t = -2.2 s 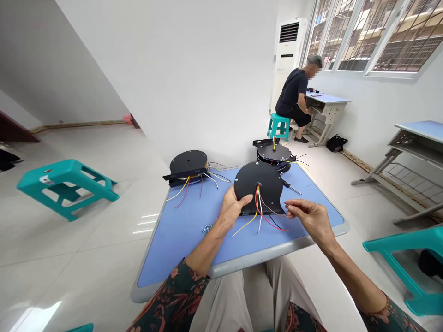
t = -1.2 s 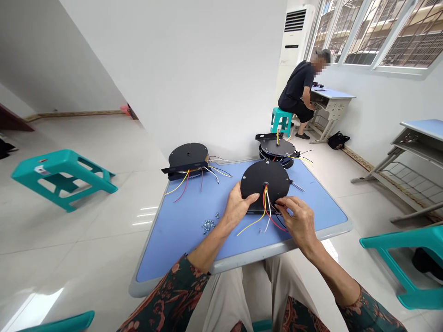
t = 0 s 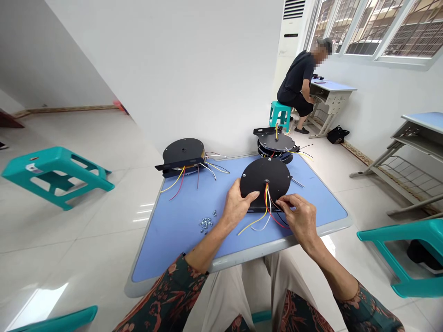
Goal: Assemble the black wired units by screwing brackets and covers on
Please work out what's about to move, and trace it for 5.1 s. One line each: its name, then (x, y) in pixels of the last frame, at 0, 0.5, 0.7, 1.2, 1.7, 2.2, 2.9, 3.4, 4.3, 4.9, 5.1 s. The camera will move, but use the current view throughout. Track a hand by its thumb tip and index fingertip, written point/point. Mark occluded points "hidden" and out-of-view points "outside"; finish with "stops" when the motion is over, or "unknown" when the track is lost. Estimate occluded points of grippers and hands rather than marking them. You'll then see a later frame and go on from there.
black-handled screwdriver: (294, 180) (294, 180) (294, 180) (294, 180) (286, 174) (311, 171) (309, 204) (304, 205) (304, 205) (302, 204) (300, 202)
left hand: (261, 192)/(253, 181) (262, 194)/(254, 182) (261, 194)/(254, 182) (259, 195)/(254, 185) (258, 196)/(254, 188) (261, 197)/(256, 191) stops
right hand: (279, 198)/(277, 203) (278, 197)/(282, 205) (276, 198)/(286, 201) (274, 197)/(285, 195) (289, 176)/(289, 172) (304, 175)/(306, 174) (301, 210)/(307, 205) (298, 211)/(305, 206) (298, 210)/(305, 205) (296, 210)/(301, 205) (295, 208)/(298, 203)

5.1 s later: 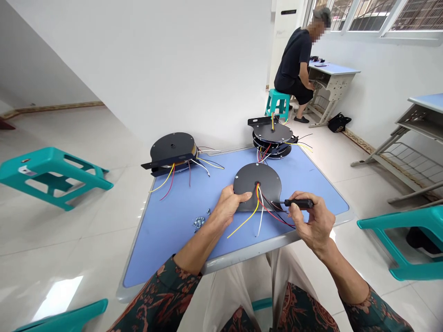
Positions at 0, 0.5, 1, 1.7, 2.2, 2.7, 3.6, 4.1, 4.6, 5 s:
black round wired unit: (258, 185) (257, 188) (257, 189) (257, 194) (254, 195) stops
black-handled screwdriver: (297, 203) (291, 196) (287, 197) (280, 189) (277, 185) stops
left hand: (255, 195)/(251, 187) (255, 196)/(252, 192) (250, 197)/(246, 207) (251, 175)/(251, 175) (272, 199)/(269, 195) (278, 203)/(271, 200) (277, 204)/(272, 202) (280, 205)/(268, 202) (278, 204)/(271, 203) (275, 204)/(272, 205)
right hand: (293, 205)/(296, 200) (287, 198)/(287, 195) (282, 198)/(282, 198) (274, 192)/(277, 191) (272, 189)/(276, 189) (271, 188)/(273, 184) (275, 181)/(274, 180) (279, 177)/(270, 177) (280, 180)/(270, 178) (275, 184)/(271, 180)

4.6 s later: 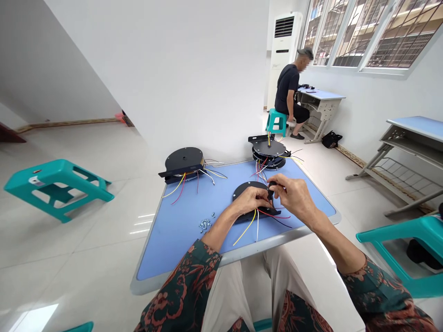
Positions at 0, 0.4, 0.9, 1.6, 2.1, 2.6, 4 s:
black-handled screwdriver: (271, 189) (270, 189) (268, 189) (292, 176) (291, 180) (290, 181) (274, 198)
left hand: (273, 207)/(268, 206) (271, 207)/(268, 207) (270, 206)/(269, 207) (272, 193)/(271, 187) (210, 199)/(204, 198) (214, 221)/(215, 218) (221, 223)/(223, 211)
right hand: (274, 185)/(266, 184) (271, 189)/(267, 185) (269, 189)/(265, 187) (298, 167)/(299, 172) (296, 170)/(296, 174) (294, 171)/(295, 174) (286, 190)/(285, 188)

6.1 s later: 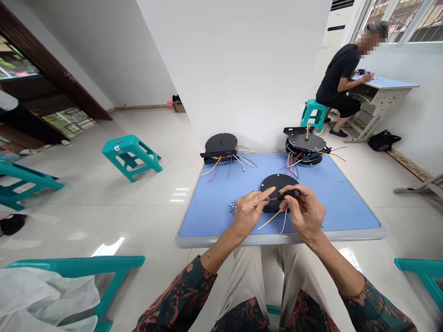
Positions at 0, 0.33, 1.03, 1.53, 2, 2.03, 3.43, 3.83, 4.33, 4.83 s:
black-handled screwdriver: (289, 194) (289, 191) (282, 188) (278, 189) (274, 186) stops
left hand: (267, 200)/(275, 189) (271, 199)/(279, 190) (269, 198)/(278, 193) (272, 198)/(275, 200) (270, 199)/(275, 201) (270, 199)/(275, 200) (274, 200)/(273, 202) (273, 200)/(276, 200) stops
right hand: (287, 197)/(287, 192) (289, 192)/(288, 189) (279, 190)/(277, 189) (267, 189)/(273, 187) (269, 186)/(270, 186) (269, 185)/(271, 186) (271, 185)/(264, 181) (269, 182)/(269, 180) stops

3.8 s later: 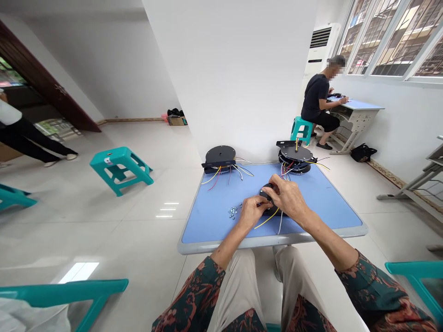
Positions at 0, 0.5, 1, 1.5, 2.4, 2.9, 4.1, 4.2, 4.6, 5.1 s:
black-handled screwdriver: (271, 191) (273, 189) (270, 190) (271, 191) (277, 194) (276, 188) (310, 173) (317, 171) (313, 181) (313, 181)
left hand: (270, 204)/(272, 205) (271, 205)/(272, 206) (269, 205)/(273, 206) (269, 203)/(273, 205) (260, 211)/(266, 214) (261, 212)/(266, 216) (255, 208)/(258, 203) (242, 202)/(239, 194) (235, 207)/(234, 202) (242, 206)/(244, 206)
right hand: (266, 187)/(266, 186) (266, 186)/(268, 186) (266, 187)/(266, 187) (266, 187)/(266, 189) (267, 190)/(274, 195) (264, 190)/(265, 186) (312, 169)/(310, 173) (320, 165)/(318, 171) (319, 172)/(316, 176) (318, 173)/(316, 177)

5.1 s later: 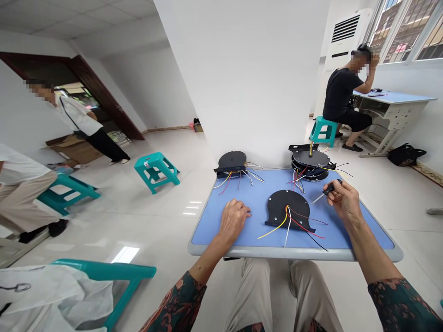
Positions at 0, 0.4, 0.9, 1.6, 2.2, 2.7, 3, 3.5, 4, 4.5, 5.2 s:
small silver screw: hidden hidden (268, 198) (301, 192) (302, 193) (302, 193) (303, 193) (304, 193) (302, 197) hidden hidden
left hand: (250, 213)/(251, 213) (251, 210)/(254, 212) (267, 199)/(269, 200) (302, 195)/(302, 194) (303, 195)/(303, 194) (303, 195)/(302, 194) (303, 195)/(303, 193) (302, 197)/(305, 191) (299, 197)/(309, 193) (301, 199)/(311, 194) (301, 198)/(315, 196)
right hand: (333, 181)/(331, 185) (334, 181)/(331, 185) (337, 179)/(333, 184) (337, 181)/(332, 181) (334, 182)/(330, 182) (333, 184)/(330, 183) (334, 185)/(329, 183) (334, 184)/(329, 183) (330, 186)/(325, 185) (327, 186)/(323, 185) (322, 187)/(320, 188)

